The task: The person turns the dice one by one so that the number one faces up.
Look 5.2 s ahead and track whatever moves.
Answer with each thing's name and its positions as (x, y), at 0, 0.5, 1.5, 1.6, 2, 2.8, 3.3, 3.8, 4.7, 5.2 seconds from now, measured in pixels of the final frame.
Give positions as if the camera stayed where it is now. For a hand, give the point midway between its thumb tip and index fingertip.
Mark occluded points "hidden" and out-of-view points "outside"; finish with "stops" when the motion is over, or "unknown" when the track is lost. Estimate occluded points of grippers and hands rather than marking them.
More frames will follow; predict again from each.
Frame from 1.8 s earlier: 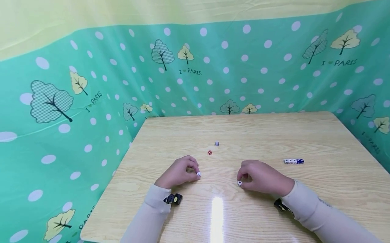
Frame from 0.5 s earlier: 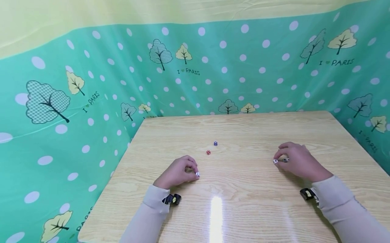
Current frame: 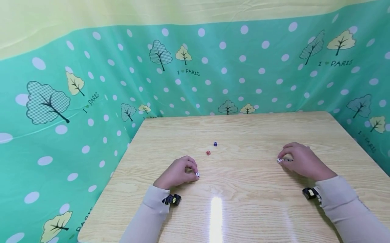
blue die: (215, 144) (215, 144) (215, 144) (215, 144) (215, 144) (215, 144) (215, 144) (220, 147) (245, 178) (247, 183)
right hand: (278, 163) (280, 163) (277, 160) (274, 160) (252, 161) (224, 148) (215, 145) (219, 149) (245, 181) (247, 186)

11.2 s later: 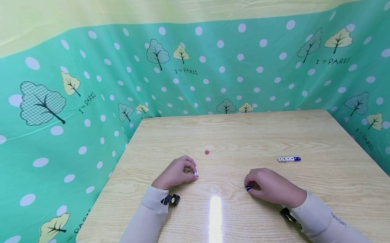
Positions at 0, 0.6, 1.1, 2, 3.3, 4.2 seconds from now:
blue die: (248, 188) (248, 188) (248, 188) (249, 188) (252, 184) (273, 165)
right hand: (246, 191) (246, 192) (247, 192) (248, 191) (251, 188) (272, 168)

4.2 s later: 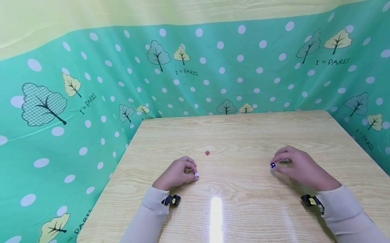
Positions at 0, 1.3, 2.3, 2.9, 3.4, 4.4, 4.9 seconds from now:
blue die: (273, 165) (305, 156) (302, 159) stops
right hand: (272, 169) (304, 158) (302, 161) (301, 160) (261, 158) (210, 158) (209, 155)

